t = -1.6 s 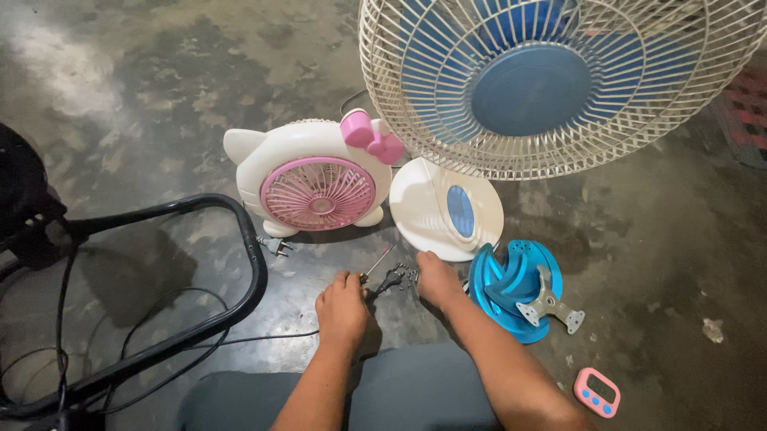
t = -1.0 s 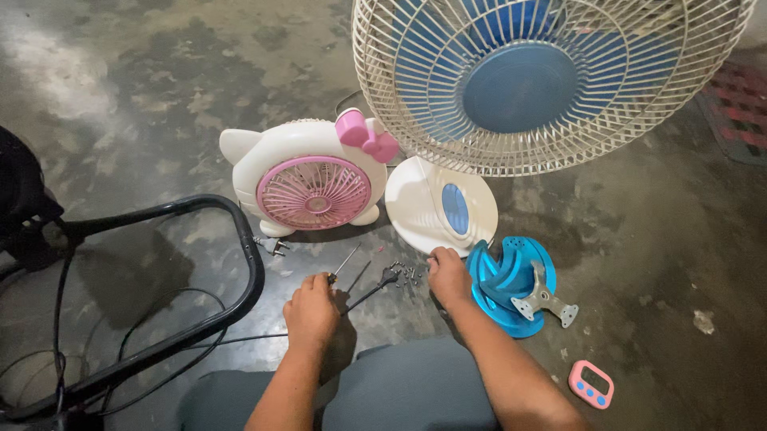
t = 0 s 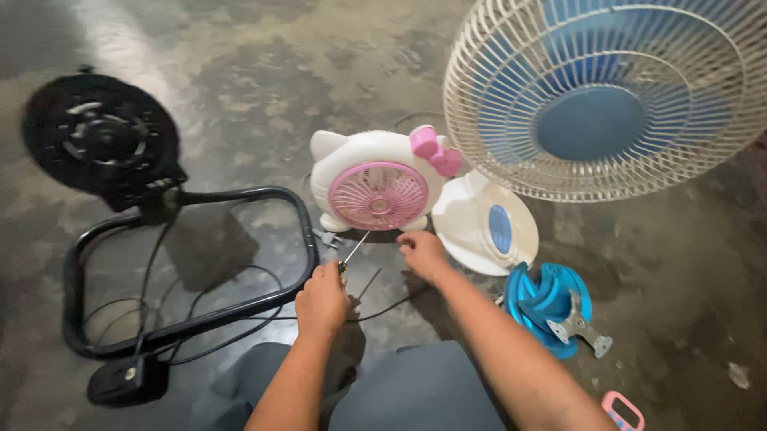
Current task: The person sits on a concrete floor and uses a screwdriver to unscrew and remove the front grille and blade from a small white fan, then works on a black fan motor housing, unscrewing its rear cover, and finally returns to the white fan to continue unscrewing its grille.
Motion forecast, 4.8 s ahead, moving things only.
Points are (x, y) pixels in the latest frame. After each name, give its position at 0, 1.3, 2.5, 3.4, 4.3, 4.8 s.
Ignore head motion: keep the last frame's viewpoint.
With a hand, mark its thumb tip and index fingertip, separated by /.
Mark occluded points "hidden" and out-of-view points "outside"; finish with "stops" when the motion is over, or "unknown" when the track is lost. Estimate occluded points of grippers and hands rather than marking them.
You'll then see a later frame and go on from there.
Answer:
yellow and black screwdriver: (343, 265) (102, 213) (102, 219) (93, 205) (104, 205) (87, 266)
black fan motor on tubular stand: (114, 150) (142, 168) (150, 186) (134, 195) (129, 193) (127, 179)
left hand: (343, 281)/(336, 267) (125, 215)/(102, 212) (134, 223)/(94, 216) (122, 206)/(81, 207) (127, 201)/(89, 209) (107, 260)/(83, 266)
right hand: (402, 248)/(401, 241) (221, 162)/(218, 171) (233, 190)/(230, 198) (201, 167)/(204, 163) (169, 158)/(162, 150) (207, 228)/(210, 224)

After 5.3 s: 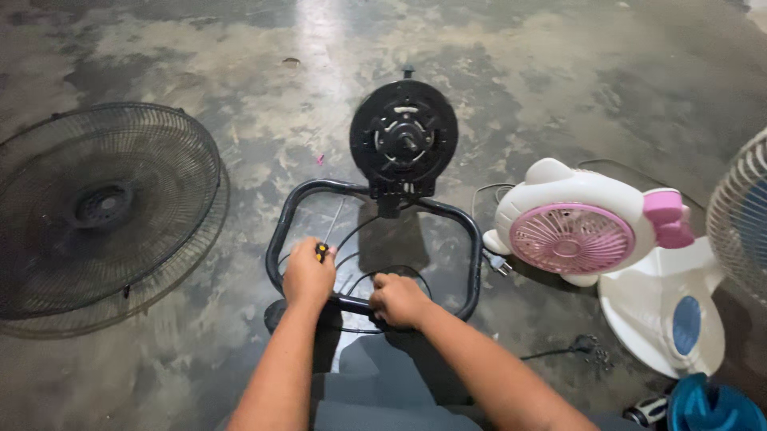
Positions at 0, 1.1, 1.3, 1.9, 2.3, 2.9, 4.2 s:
yellow and black screwdriver: (322, 247) (323, 247) (327, 208) (332, 142) (318, 158) (354, 124) (359, 121)
black fan motor on tubular stand: (404, 150) (404, 150) (404, 150) (389, 149) (378, 162) (384, 167) (383, 170)
left hand: (334, 249)/(320, 245) (334, 246)/(322, 242) (341, 207)/(331, 203) (353, 146)/(336, 126) (337, 162)/(319, 145) (366, 136)/(358, 94) (369, 134)/(363, 102)
right hand: (382, 315)/(372, 307) (375, 279)/(368, 274) (410, 199)/(408, 195) (435, 130)/(432, 129) (420, 143)/(417, 144) (401, 137)/(403, 132) (385, 143)/(389, 132)

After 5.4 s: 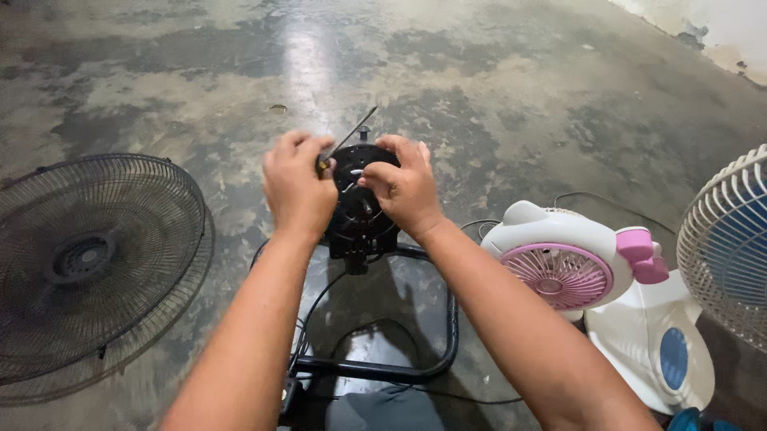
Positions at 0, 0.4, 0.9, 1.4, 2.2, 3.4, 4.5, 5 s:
yellow and black screwdriver: (325, 162) (343, 174) (348, 177) (348, 184) (341, 174) (336, 161) (332, 160) (330, 160)
left hand: (330, 168)/(326, 149) (354, 181)/(352, 173) (355, 182)/(352, 171) (354, 184)/(351, 176) (352, 178)/(346, 175) (353, 175)/(333, 174) stops
right hand: (361, 183)/(369, 173) (362, 180)/(362, 169) (365, 183)/(362, 171) (369, 177)/(363, 168) (373, 179)/(369, 166) (365, 176)/(366, 167) (392, 171)/(379, 147) (370, 183)/(364, 164)

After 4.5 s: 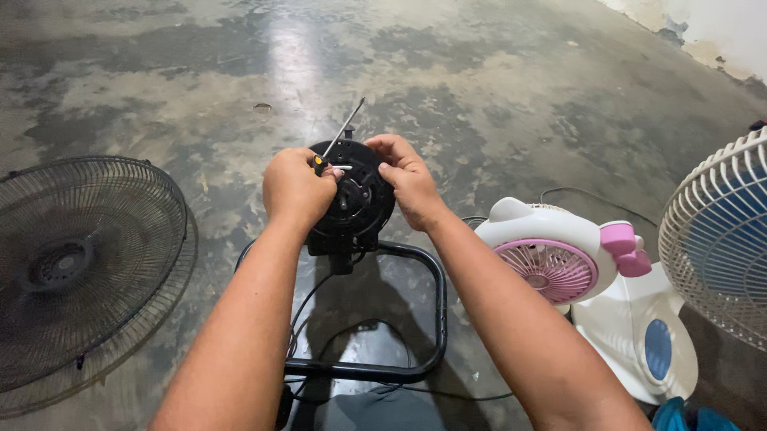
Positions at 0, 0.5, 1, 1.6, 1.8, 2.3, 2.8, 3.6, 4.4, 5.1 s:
yellow and black screwdriver: (320, 160) (318, 160) (317, 163) (334, 163) (385, 171) (498, 236) (555, 304) (557, 338) (550, 335) (556, 336)
black fan motor on tubular stand: (349, 204) (345, 206) (346, 206) (354, 194) (308, 182) stops
left hand: (336, 172)/(321, 172) (337, 173)/(326, 174) (337, 173)/(326, 170) (343, 167)/(332, 169) (390, 172)/(380, 172) (478, 245)/(478, 206) (540, 307)/(545, 274) (552, 345)/(548, 312) (544, 333)/(542, 310) (546, 337)/(548, 310)
right hand: (381, 171)/(367, 147) (358, 183)/(352, 164) (344, 177)/(348, 165) (406, 193)/(410, 185) (441, 219)/(446, 211) (560, 290)/(564, 286) (585, 340)/(591, 337) (585, 352)/(585, 347) (579, 361)/(580, 356) (588, 348)/(586, 347)

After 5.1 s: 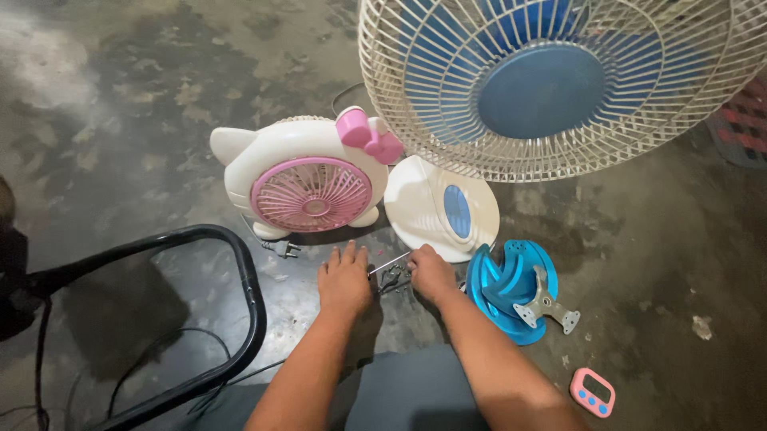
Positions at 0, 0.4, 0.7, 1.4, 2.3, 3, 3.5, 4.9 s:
yellow and black screwdriver: (374, 271) (342, 258) (259, 243) outside outside outside outside outside
black fan motor on tubular stand: (17, 281) (17, 281) (17, 281) (17, 281) outside outside outside outside
left hand: (364, 276)/(361, 249) (329, 263)/(327, 226) (240, 247)/(234, 215) outside outside outside outside outside
right hand: (413, 265)/(412, 264) (385, 237)/(386, 233) (307, 216)/(305, 210) (2, 231)/(3, 242) outside outside outside outside

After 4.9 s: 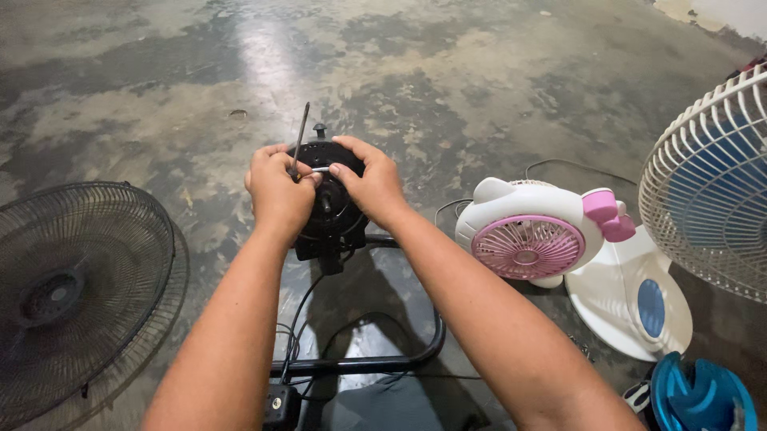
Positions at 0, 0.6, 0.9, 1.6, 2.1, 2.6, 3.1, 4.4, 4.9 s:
yellow and black screwdriver: (294, 171) (290, 173) (258, 176) (290, 195) (280, 189) (296, 268) (288, 261) (232, 198) (281, 206)
black fan motor on tubular stand: (328, 206) (327, 206) (325, 202) (328, 204) (327, 206) (320, 199) (317, 194) (319, 196) (323, 200)
left hand: (316, 179)/(307, 176) (314, 181)/(304, 178) (274, 179)/(261, 174) (275, 189)/(291, 161) (301, 209)/(264, 169) (307, 229)/(290, 215) (300, 219)/(292, 198) (268, 179)/(252, 173) (300, 197)/(296, 187)

